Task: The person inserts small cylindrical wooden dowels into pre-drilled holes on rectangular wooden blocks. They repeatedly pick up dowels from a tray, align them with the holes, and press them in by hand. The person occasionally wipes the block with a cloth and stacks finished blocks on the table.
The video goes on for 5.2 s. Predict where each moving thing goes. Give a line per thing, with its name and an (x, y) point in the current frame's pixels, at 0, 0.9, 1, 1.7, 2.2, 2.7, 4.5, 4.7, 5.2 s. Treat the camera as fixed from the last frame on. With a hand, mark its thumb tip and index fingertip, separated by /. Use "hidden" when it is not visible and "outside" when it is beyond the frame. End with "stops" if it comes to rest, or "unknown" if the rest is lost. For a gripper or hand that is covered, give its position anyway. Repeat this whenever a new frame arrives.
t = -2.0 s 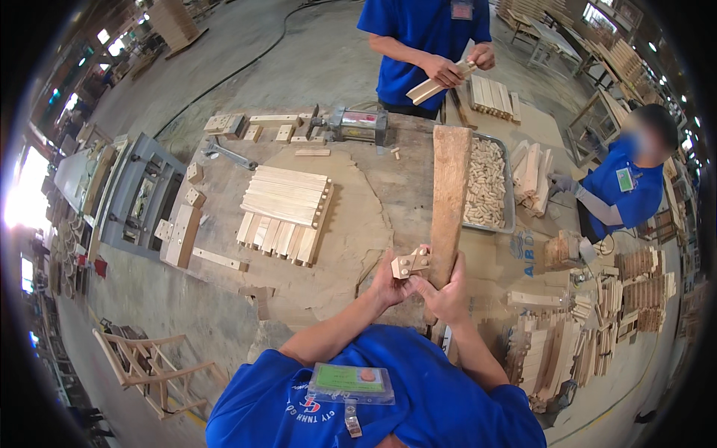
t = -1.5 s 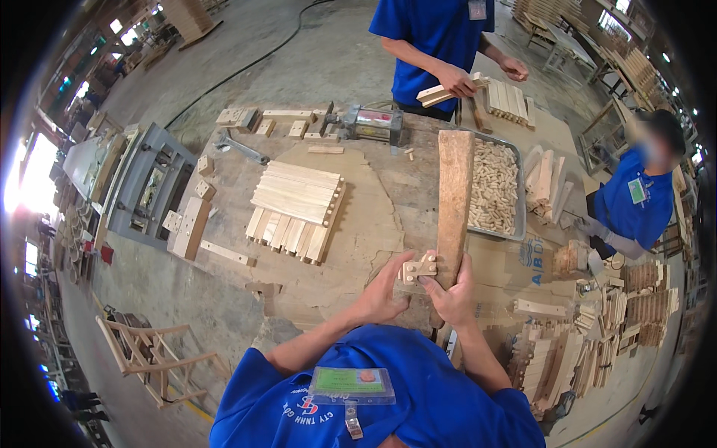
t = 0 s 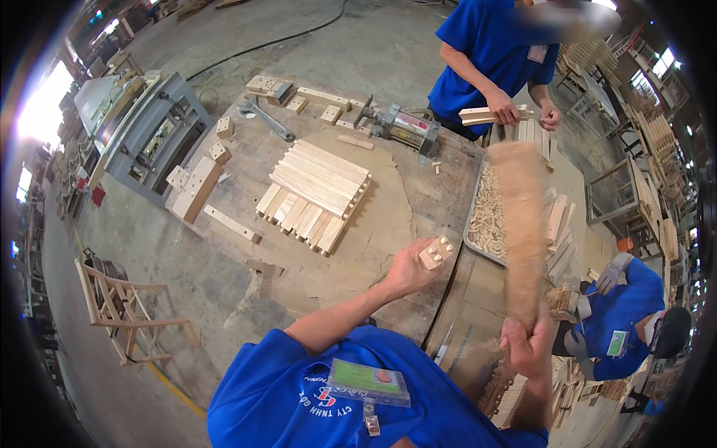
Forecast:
long wooden mallet stick: (523, 235) (427, 246) stops
pair of wooden blocks with dowels: (435, 255) (356, 252) (349, 250) (299, 203) (292, 196) (302, 203) stops
pair of drilled wooden blocks: hidden hidden hidden hidden hidden hidden (430, 248) (423, 251) (403, 255)
left hand: (443, 264)/(440, 243) (373, 254)/(374, 251) (364, 251)/(365, 248) (306, 212)/(294, 211) (298, 210)/(291, 204) (296, 222)/(284, 213) (439, 266)/(436, 257) (430, 267)/(431, 263) (408, 261)/(413, 257)
right hand: (510, 321)/(514, 306) (377, 292)/(389, 265) (370, 288)/(381, 261) (317, 228)/(319, 203) (316, 221)/(320, 205) (403, 270)/(412, 259) (435, 286)/(449, 273) (412, 293)/(423, 275) (405, 284)/(410, 263)

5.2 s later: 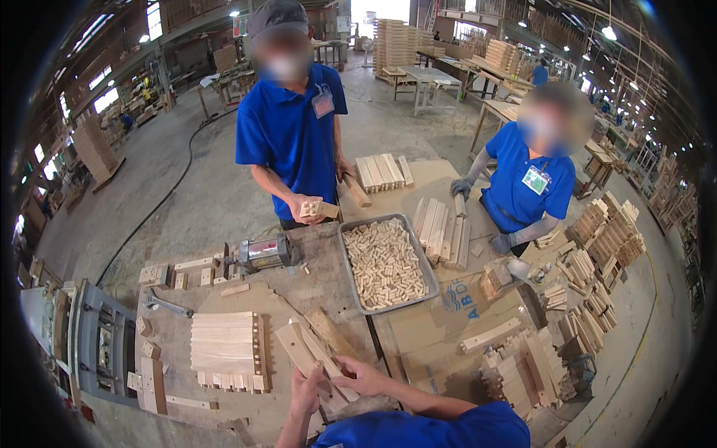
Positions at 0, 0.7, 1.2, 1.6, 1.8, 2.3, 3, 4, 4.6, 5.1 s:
pair of drilled wooden blocks: (314, 361) (321, 360) (328, 365) (328, 364) (326, 367) (325, 368) (324, 364) (326, 358) (314, 371) (309, 359)
left hand: (318, 364)/(323, 357) (312, 365)/(319, 361) (313, 359)/(321, 359) (315, 357)/(322, 357) (314, 359)/(320, 355) (314, 361)/(320, 360) (320, 362)/(322, 360) (323, 362)/(321, 355) (308, 358)/(328, 361) (311, 359)/(308, 343)
right hand: (331, 381)/(328, 361) (337, 376)/(336, 363) (349, 369)/(344, 362) (348, 373)/(344, 363) (345, 376)/(343, 364) (340, 381)/(339, 366) (336, 380)/(338, 364) (341, 365)/(338, 351) (332, 375)/(320, 367) (327, 377)/(323, 349)

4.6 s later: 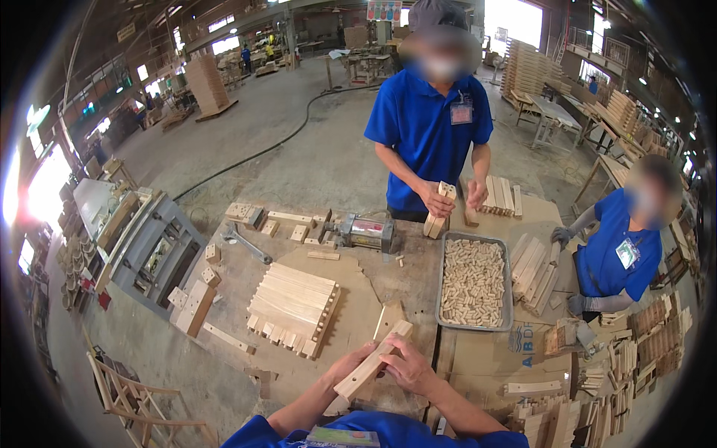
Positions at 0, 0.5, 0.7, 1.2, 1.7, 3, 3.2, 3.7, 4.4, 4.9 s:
pair of drilled wooden blocks: (371, 358) (372, 346) (373, 343) (381, 350) (379, 357) (365, 362) (372, 367) (380, 373) (382, 373) (377, 377)
left hand: (370, 344)/(387, 354) (375, 346)/(378, 331) (379, 346)/(380, 329) (383, 350)/(378, 328) (384, 362)/(382, 343) (387, 368)/(372, 356) (391, 375)/(375, 364) (395, 381)/(382, 365) (396, 381)/(384, 364) (394, 384)/(382, 372)
right hand: (385, 368)/(381, 357) (379, 368)/(389, 342) (376, 373)/(384, 348) (384, 376)/(392, 347) (378, 376)/(388, 353) (382, 384)/(379, 370) (441, 322)/(446, 314) (452, 296)/(458, 284) (458, 305)/(463, 303) (474, 307)/(475, 306)

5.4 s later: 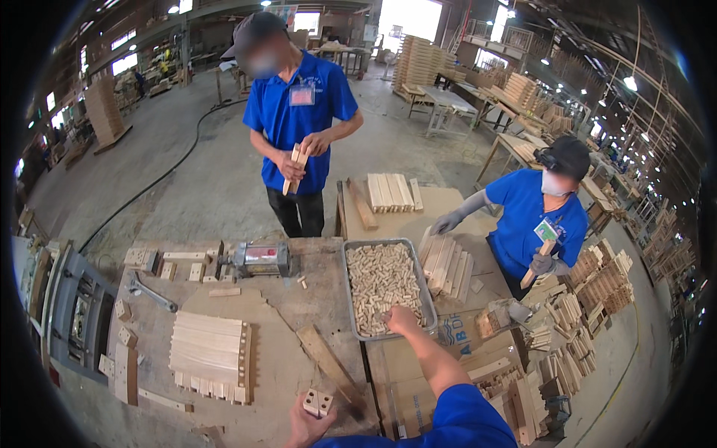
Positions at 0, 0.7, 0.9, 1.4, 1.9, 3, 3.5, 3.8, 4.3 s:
pair of drilled wooden blocks: (317, 403) (325, 396) (324, 398) (327, 398) (334, 402) (345, 403) (315, 400) (321, 400) (341, 410)
handful of small wooden dowels: (389, 318) (386, 336) (368, 347) (354, 366) (326, 393) (360, 378) (363, 391) (367, 415) (358, 424)
left hand: (335, 406)/(320, 392) (346, 406)/(327, 386) (343, 402)/(323, 381) (341, 408)/(330, 392) (344, 412)/(330, 392) (350, 415)/(338, 394) (331, 411)/(321, 397) (334, 413)/(328, 398) (347, 421)/(342, 401)
right hand: (381, 318)/(389, 318) (393, 330)/(390, 330) (370, 346)/(365, 345) (353, 373)/(349, 366) (331, 395)/(328, 388) (362, 374)/(360, 368) (359, 393)/(354, 387) (370, 416)/(366, 417) (364, 428)/(361, 421)

